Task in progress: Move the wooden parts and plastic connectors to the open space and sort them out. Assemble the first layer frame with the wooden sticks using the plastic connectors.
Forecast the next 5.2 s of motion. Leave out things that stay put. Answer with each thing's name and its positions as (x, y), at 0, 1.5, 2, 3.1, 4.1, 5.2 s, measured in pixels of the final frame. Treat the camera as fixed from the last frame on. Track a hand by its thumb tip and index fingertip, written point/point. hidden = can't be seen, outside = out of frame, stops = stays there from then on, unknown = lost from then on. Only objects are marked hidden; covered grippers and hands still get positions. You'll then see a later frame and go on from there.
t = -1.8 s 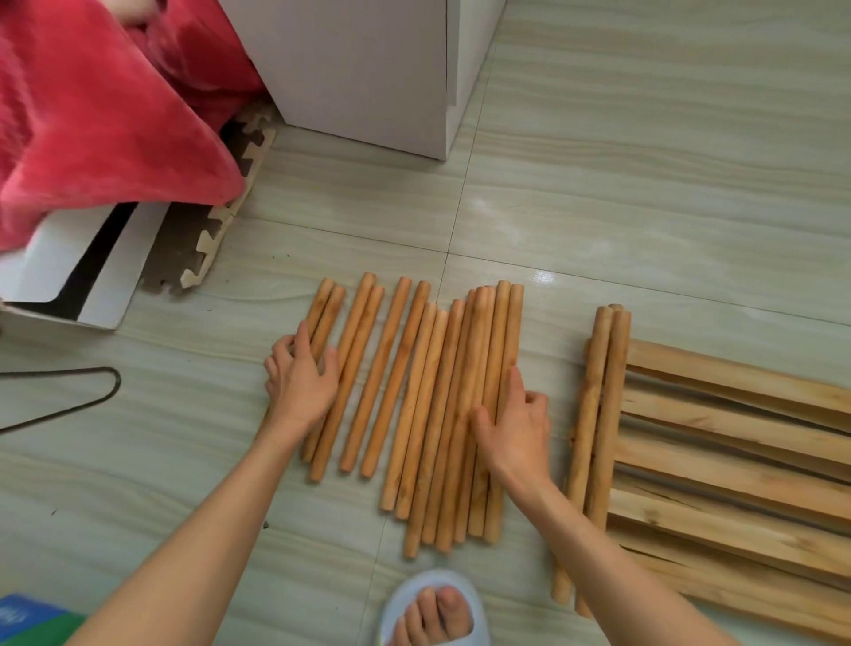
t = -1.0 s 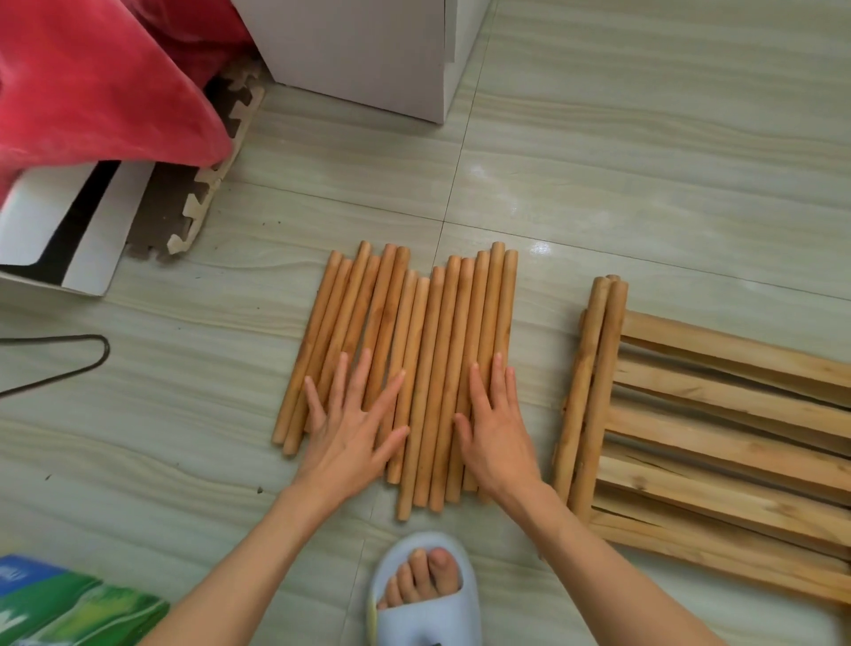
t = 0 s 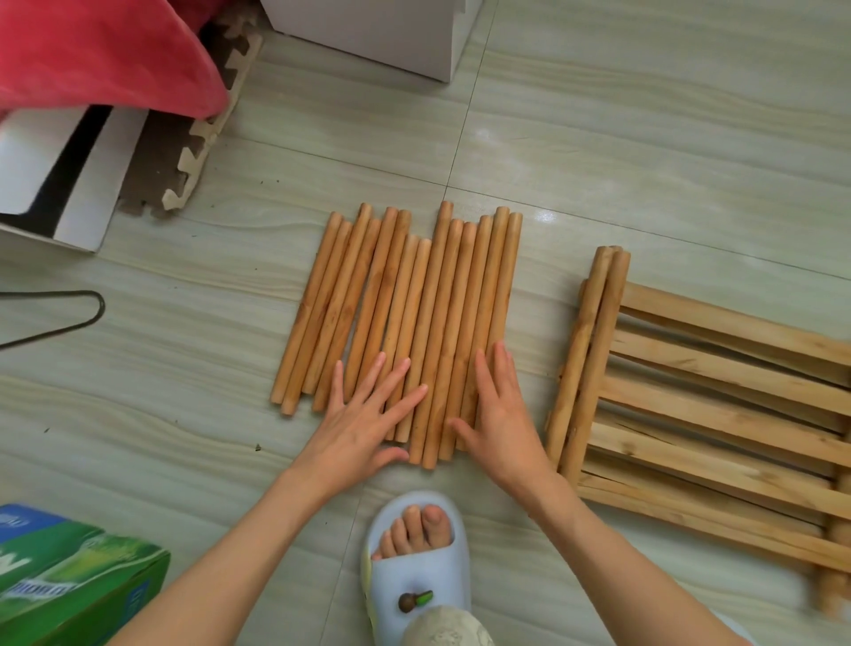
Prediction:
bunch of wooden sticks: (402, 320) (403, 319) (429, 311) stops
slatted wooden shelf panel: (718, 413) (718, 413) (718, 413) (790, 262) outside hidden
stack of slatted wooden panels: (705, 442) (705, 442) (705, 442) (763, 277) (780, 203) (780, 203)
left hand: (400, 463)/(422, 381) (363, 449)/(370, 357) (430, 447)/(445, 366) (644, 281)/(608, 239) (738, 220)/(715, 199) unknown
right hand: (447, 410)/(481, 337) (456, 443)/(468, 359) (508, 421)/(506, 354) (779, 349)/(784, 288) outside unknown

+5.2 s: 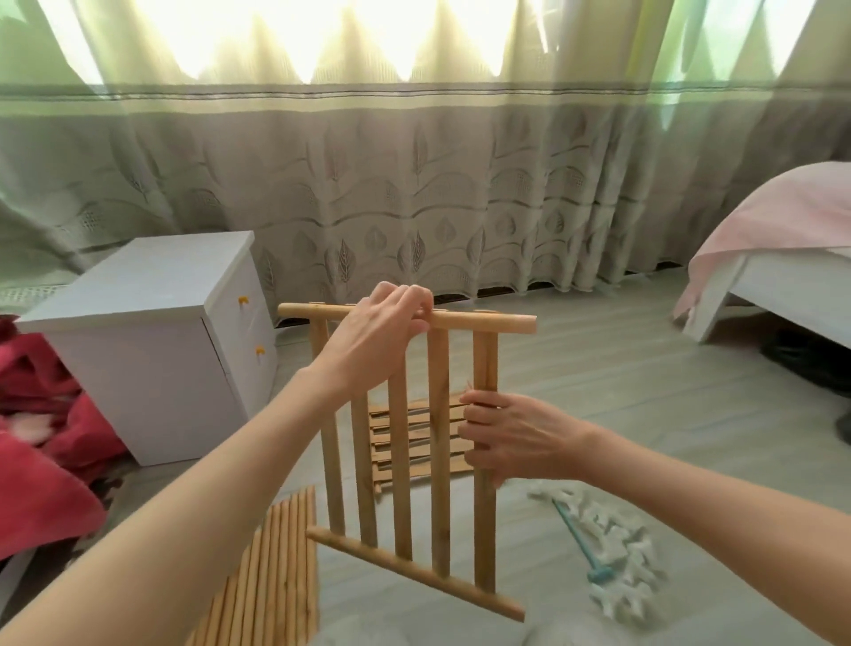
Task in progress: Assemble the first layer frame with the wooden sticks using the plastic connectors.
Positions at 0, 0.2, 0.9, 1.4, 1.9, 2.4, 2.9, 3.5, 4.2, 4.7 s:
slatted wooden shelf panel: (402, 446) (413, 453) (470, 483) (475, 494) (478, 477) (483, 485) (477, 489) (462, 498) stops
white plastic connector: hidden hidden hidden hidden (605, 592) (603, 598) (579, 519) (601, 488) (585, 462) (577, 467)
left hand: (423, 317)/(429, 303) (416, 333)/(437, 313) (487, 386)/(497, 361) (505, 426)/(509, 414) (512, 432)/(511, 422) (516, 440)/(511, 430) (514, 443)/(511, 432) (509, 462)/(509, 448) stops
right hand: (496, 478)/(483, 455) (479, 457)/(473, 439) (551, 363)/(523, 366) (582, 436)/(575, 425) (620, 577)/(617, 571) (611, 597)/(614, 585) (589, 531)/(585, 535) (596, 473)/(590, 475) (579, 467)/(588, 449) (568, 472)/(577, 446)

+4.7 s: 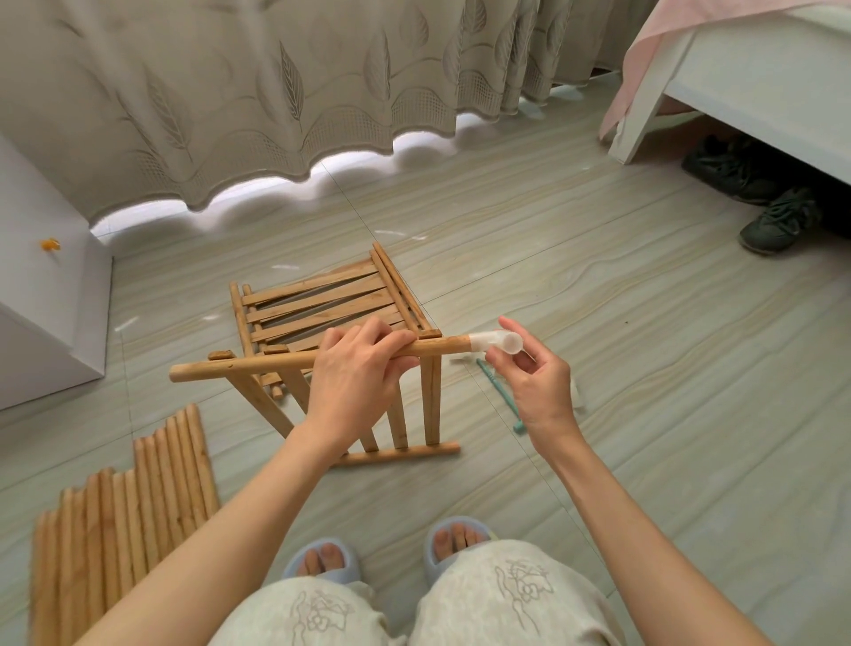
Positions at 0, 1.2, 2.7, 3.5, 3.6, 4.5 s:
slatted wooden shelf panel: (352, 406) (380, 371) (373, 395) (368, 405) (356, 404) (312, 386)
white plastic connector: (497, 344) (420, 226) (257, 353) (234, 372) (209, 383) (186, 352)
left hand: (413, 355)/(410, 336) (365, 266)/(368, 254) (264, 336)/(263, 336) (240, 345)/(247, 338) (169, 355)/(190, 344) (223, 516)/(209, 510)
right hand: (486, 349)/(497, 313) (449, 204)/(433, 195) (348, 360)/(368, 374) (345, 377)/(348, 373) (323, 381)/(331, 377) (293, 356)/(303, 361)

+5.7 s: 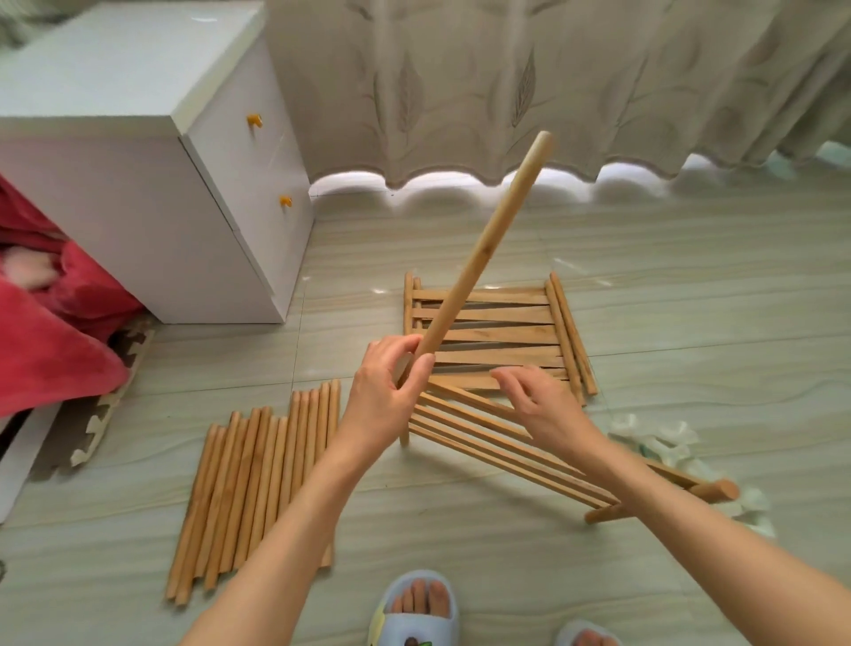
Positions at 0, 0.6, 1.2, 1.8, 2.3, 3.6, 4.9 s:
slatted wooden shelf panel: (519, 440) (529, 453) (531, 457) (527, 455) (522, 450) (553, 435) (585, 446)
single wooden stick: (476, 264) (574, 332) (589, 431) (587, 429) (568, 417) (570, 388) (570, 399)
white plastic connector: (403, 366) (416, 372) (414, 377) (417, 382) (407, 376) (427, 338) hidden
left hand: (431, 351)/(435, 332) (413, 366)/(431, 358) (414, 366)/(419, 362) (417, 367)/(424, 369) (408, 363)/(413, 364) (434, 317)/(435, 321) (650, 435)/(629, 410)
right hand: (496, 368)/(482, 370) (560, 296)/(538, 297) (541, 415)/(536, 410) (522, 414)/(524, 408) (494, 394)/(495, 396) (726, 443)/(708, 439) (744, 592)/(744, 591)

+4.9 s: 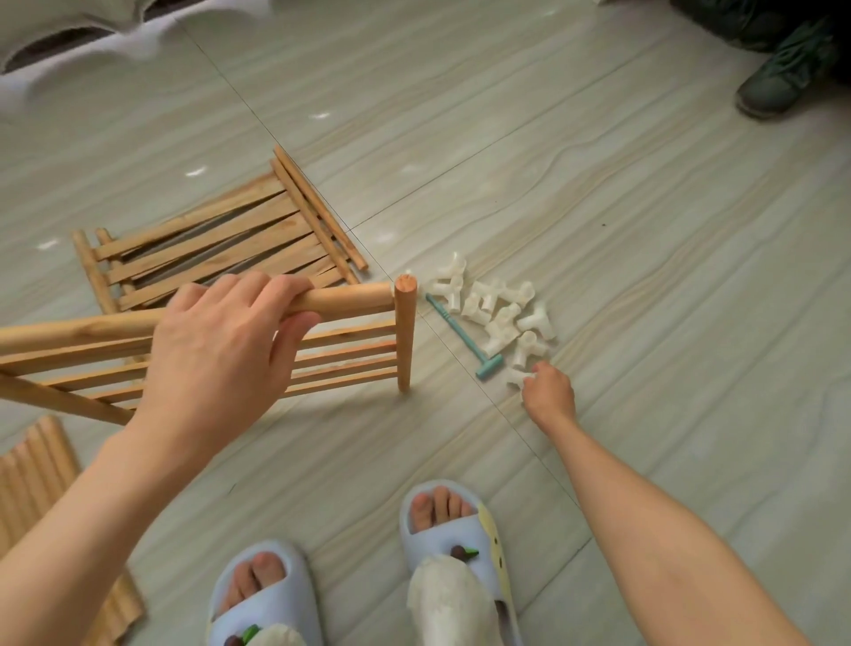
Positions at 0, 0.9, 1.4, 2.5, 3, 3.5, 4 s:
slatted wooden shelf panel: (239, 366) (205, 387) (189, 390) (184, 386) (166, 381) (154, 390) (150, 390)
single wooden stick: (186, 320) (166, 339) (151, 344) (150, 330) (133, 334) (117, 332) (102, 337)
white plastic connector: (524, 384) (459, 274) (396, 296) (390, 234) (398, 280) (394, 271) (378, 251)
left hand: (309, 311)/(295, 288) (299, 327)/(291, 305) (294, 327)/(283, 307) (281, 306)/(273, 290) (268, 305)/(256, 288) (256, 297)/(261, 288) (248, 289)/(256, 279)
right hand: (532, 377)/(536, 374) (453, 270)/(445, 223) (381, 308)/(366, 245) (390, 229)/(401, 212) (381, 275)/(393, 263) (375, 265)/(387, 243) (367, 244)/(364, 212)

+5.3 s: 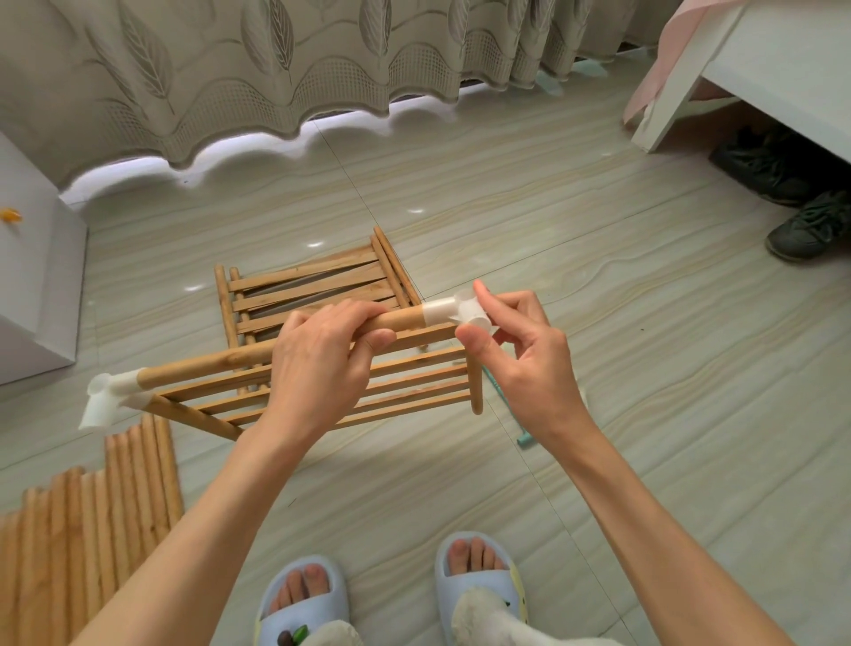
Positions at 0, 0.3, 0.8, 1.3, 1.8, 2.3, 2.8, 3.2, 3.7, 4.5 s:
slatted wooden shelf panel: (326, 384) (343, 369) (341, 398) (381, 425) (387, 435) (381, 448) (383, 456) (387, 457) (373, 462) (366, 461)
single wooden stick: (283, 348) (260, 336) (173, 415) (244, 465) (241, 471) (235, 476) (236, 478) (236, 479) (224, 487) (220, 489)
white plastic connector: (110, 396) (125, 435) (142, 502) (262, 519) (257, 518) (246, 521) (249, 520) (253, 520) (240, 533) (237, 530)
white plastic connector: (459, 313) (409, 250) (199, 322) (235, 408) (230, 399) (227, 400) (226, 413) (219, 423) (222, 440) (217, 448)
left hand: (389, 324)/(389, 309) (344, 293)/(355, 281) (118, 263)/(217, 284) (264, 397)/(255, 393) (248, 381)/(236, 376) (241, 374)/(226, 372) (233, 389)/(233, 387) (228, 399)/(227, 395) (222, 394)/(252, 425) (231, 386)/(257, 411)
right hand: (459, 325)/(471, 274) (402, 293)/(426, 203) (278, 311)/(253, 281) (280, 392)/(277, 368) (285, 388)/(293, 369) (278, 403)/(289, 384) (280, 415)/(292, 397) (279, 426)/(289, 408) (258, 425)/(271, 418) (317, 433)/(345, 417)

